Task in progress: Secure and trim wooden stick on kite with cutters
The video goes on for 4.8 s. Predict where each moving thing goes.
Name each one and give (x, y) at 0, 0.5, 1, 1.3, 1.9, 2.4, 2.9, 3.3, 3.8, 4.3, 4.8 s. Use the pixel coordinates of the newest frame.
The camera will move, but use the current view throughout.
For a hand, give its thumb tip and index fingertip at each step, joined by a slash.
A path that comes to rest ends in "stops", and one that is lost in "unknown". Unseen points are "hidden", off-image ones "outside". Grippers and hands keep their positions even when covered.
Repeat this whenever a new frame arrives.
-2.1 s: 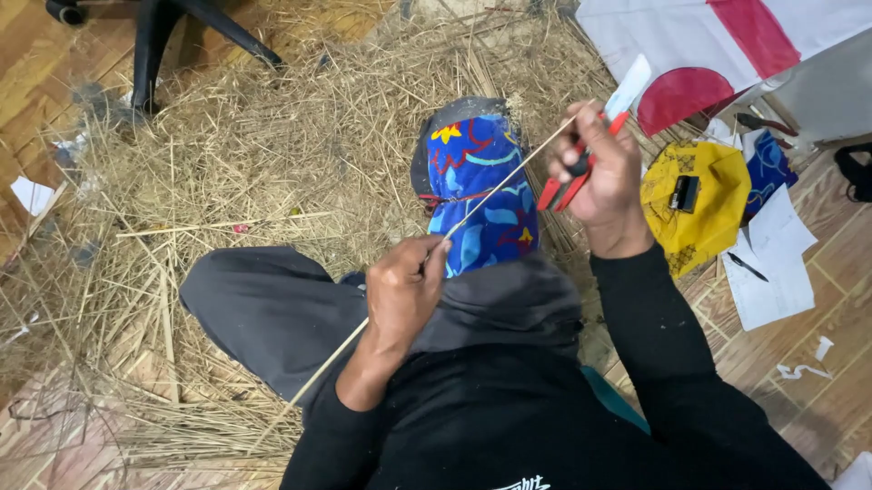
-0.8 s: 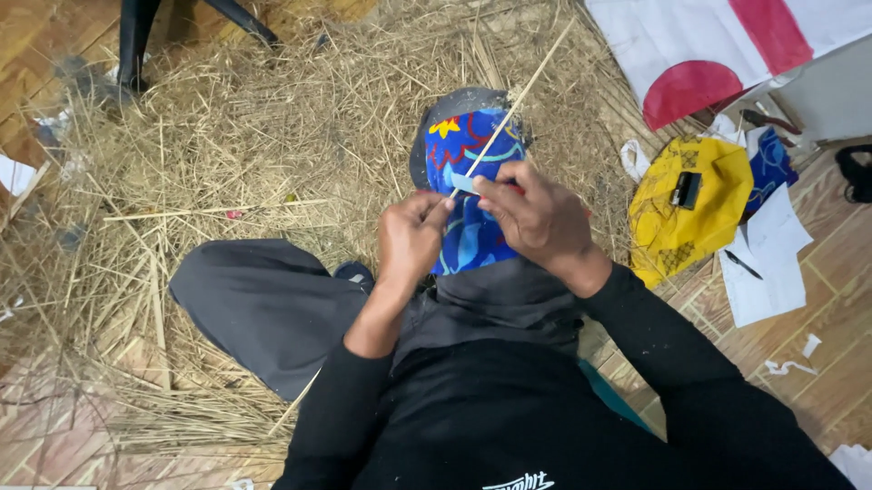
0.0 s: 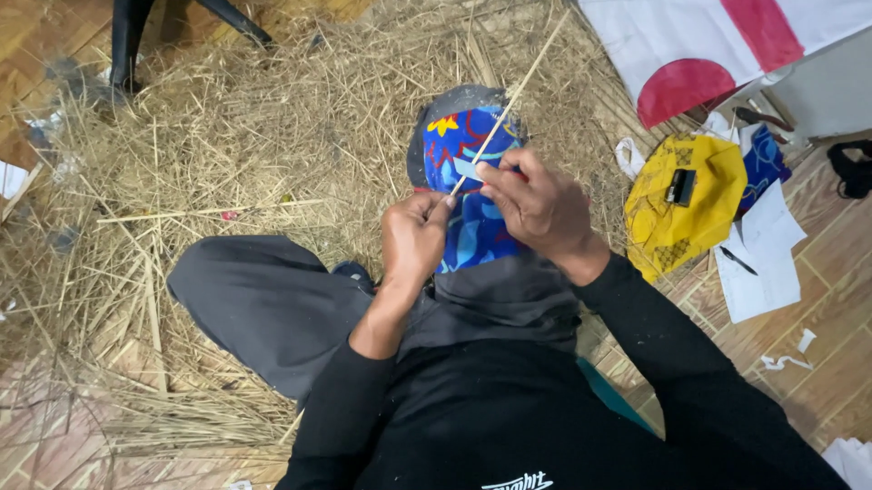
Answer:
thin bamboo stick: (435, 222) (419, 241) (423, 241) (427, 235) (438, 215) (430, 220) (426, 224) (421, 231) (430, 225) (434, 221) (427, 227)
red utility knife: (512, 184) (510, 188) (536, 167) (524, 178) (524, 165) (517, 184) (519, 178) (526, 165) (511, 184) (520, 173) (534, 148)
left hand: (450, 200)/(454, 203) (436, 221)/(438, 224) (446, 214)/(451, 216) (445, 210)/(451, 211) (458, 186)/(459, 191) (444, 199)/(447, 203) (437, 205)/(443, 208) (431, 214)/(436, 218) (441, 205)/(444, 208) (442, 206)/(447, 209) (436, 210)/(441, 213)
right hand: (485, 190)/(477, 172) (478, 193)/(471, 178) (504, 172)/(501, 152) (494, 182)/(484, 167) (495, 167)/(488, 151) (485, 185)/(479, 172) (480, 181)/(489, 174) (494, 163)/(494, 156) (473, 194)/(463, 178) (479, 174)/(472, 163) (504, 147)/(501, 135)

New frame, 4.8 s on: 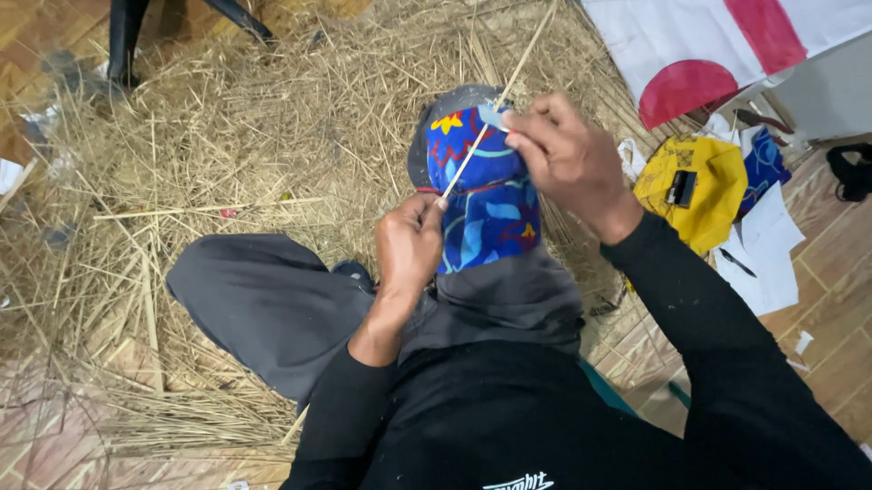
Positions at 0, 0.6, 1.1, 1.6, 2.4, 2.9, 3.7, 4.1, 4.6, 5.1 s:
thin bamboo stick: (431, 220) (423, 224) (421, 228) (418, 233) (403, 243) (398, 248) (373, 273) (370, 273) (368, 278) (393, 254)
red utility knife: (541, 140) (529, 156) (536, 143) (533, 144) (521, 159) (527, 146) (540, 131) (526, 162) (544, 126) (563, 125)
left hand: (440, 203)/(445, 206) (436, 201)/(439, 201) (432, 211)/(437, 209) (430, 213)/(434, 211) (419, 215)/(424, 213) (415, 219)/(424, 222) (402, 241)/(405, 237) (395, 238)/(400, 236) (398, 246)/(401, 242) (394, 244)/(408, 248)
right hand: (510, 139)/(507, 127) (489, 155)/(485, 146) (504, 139)/(503, 125) (500, 142)/(499, 133) (477, 169)/(472, 158) (476, 146)/(494, 148) (513, 126)/(511, 109) (487, 165)/(485, 156) (508, 125)/(509, 116) (527, 125)/(528, 112)

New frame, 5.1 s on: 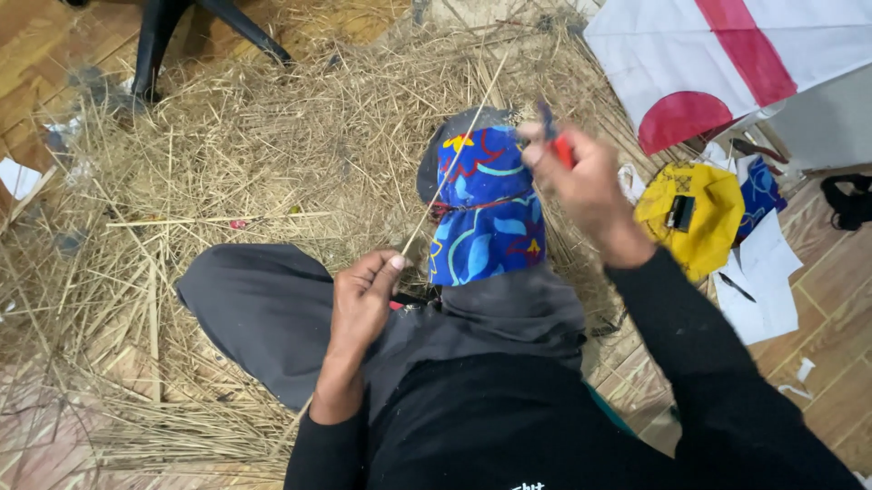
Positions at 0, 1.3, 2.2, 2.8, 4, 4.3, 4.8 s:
thin bamboo stick: (395, 268) (419, 276) (426, 247) (422, 244) (411, 255) (408, 258) (407, 265)
red utility knife: (561, 150) (568, 145) (497, 315) (510, 204) (518, 182) (520, 176) (578, 113)
left hand: (397, 258)/(411, 262) (429, 262)/(433, 255) (456, 203)/(458, 200) (452, 203)/(453, 200) (441, 217)/(440, 214) (431, 231)/(432, 227) (430, 229)/(433, 227)
right hand: (527, 148)/(528, 137) (534, 127)/(534, 126) (485, 325)/(466, 287) (502, 214)/(483, 186) (505, 193)/(486, 168) (512, 182)/(492, 157) (574, 116)/(573, 83)

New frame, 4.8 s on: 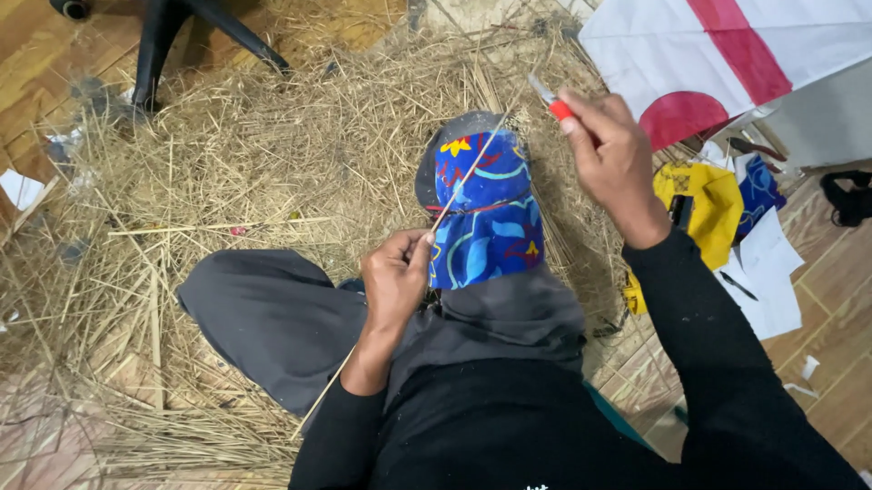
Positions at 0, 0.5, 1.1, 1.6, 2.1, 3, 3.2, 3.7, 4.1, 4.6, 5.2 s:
thin bamboo stick: (405, 272) (423, 246) (468, 216) (472, 224) (433, 238) (422, 244) (420, 249) (416, 256) (424, 237) (444, 250) (451, 234)
red utility knife: (571, 120) (543, 178) (558, 183) (531, 184) (506, 210) (508, 196) (512, 179) (543, 143) (576, 140) (513, 203) (572, 169)
left hand: (428, 236)/(430, 235) (438, 225)/(441, 227) (457, 236)/(455, 234) (459, 245)/(461, 242) (451, 214)/(455, 218) (441, 217)/(446, 223) (437, 218)/(442, 225) (437, 225)/(442, 230) (427, 241)/(425, 240) (432, 274)/(431, 268) (457, 225)/(462, 227)
right hand: (567, 123)/(566, 90) (534, 180)/(529, 151) (521, 193)/(514, 172) (490, 199)/(485, 190) (494, 221)/(476, 198) (491, 208)/(473, 184) (500, 191)/(483, 169) (536, 141)/(524, 119) (558, 133)/(547, 120) (481, 207)/(470, 197) (552, 158)/(543, 149)

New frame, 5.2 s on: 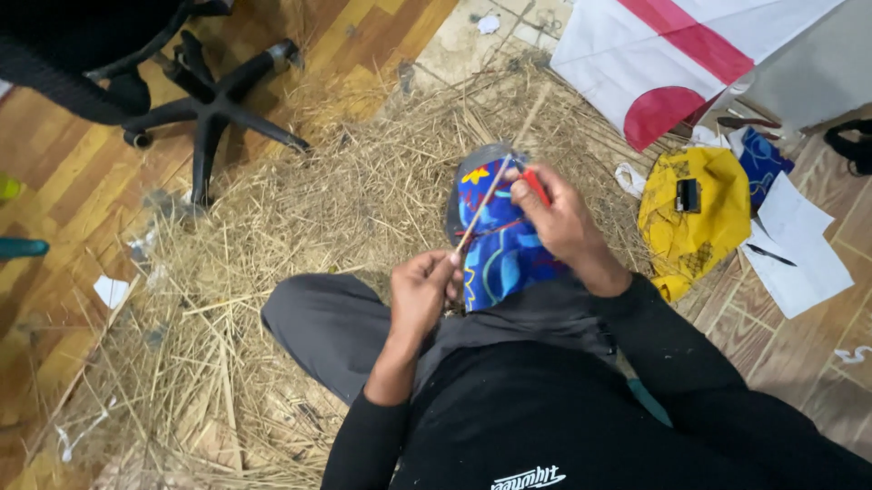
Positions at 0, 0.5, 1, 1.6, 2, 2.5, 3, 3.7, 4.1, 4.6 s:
thin bamboo stick: (450, 267) (450, 249) (441, 265) (438, 276) (444, 280) (447, 253) (444, 255) (443, 259) (442, 260) (444, 266)
red utility knife: (537, 189) (523, 185) (515, 199) (539, 149) (522, 185) (500, 209) (501, 196) (513, 170) (496, 203) (517, 167)
left hand: (453, 258)/(458, 259) (458, 231)/(461, 236) (452, 250)/(455, 251) (444, 264)/(448, 265) (452, 266)/(456, 269) (455, 231)/(461, 239) (453, 231)/(459, 237) (450, 239)/(455, 243) (447, 247)/(451, 249) (448, 253)/(453, 255)
right hand: (516, 183)/(509, 177) (515, 195)/(504, 175) (506, 214)/(496, 197) (520, 179)/(511, 162) (511, 192)/(504, 179) (491, 219)/(484, 209) (492, 206)/(481, 197) (505, 181)/(495, 167) (490, 200)/(480, 191) (512, 175)/(497, 159)

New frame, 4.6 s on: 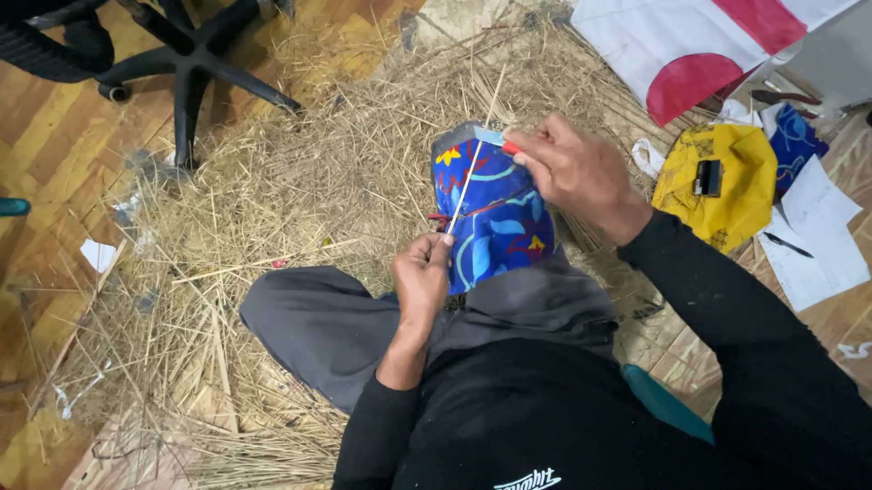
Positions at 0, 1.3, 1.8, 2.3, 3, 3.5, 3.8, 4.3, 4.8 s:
red utility knife: (527, 151) (503, 183) (506, 177) (519, 140) (530, 125) (558, 102) (501, 186) (494, 187) (480, 203)
left hand: (447, 239)/(452, 242) (443, 239)/(448, 240) (444, 237)/(448, 239) (442, 238)/(447, 240) (434, 252)/(439, 260) (424, 254)/(434, 256) (436, 269)/(449, 273) (431, 272)/(438, 268) (426, 262)/(439, 261)
right hand: (520, 160)/(505, 142) (493, 194)/(484, 185) (493, 186)/(476, 177) (511, 150)/(497, 129) (528, 120)/(514, 100) (530, 114)/(532, 96) (472, 184)/(463, 172) (471, 182)/(460, 200) (447, 213)/(447, 213)

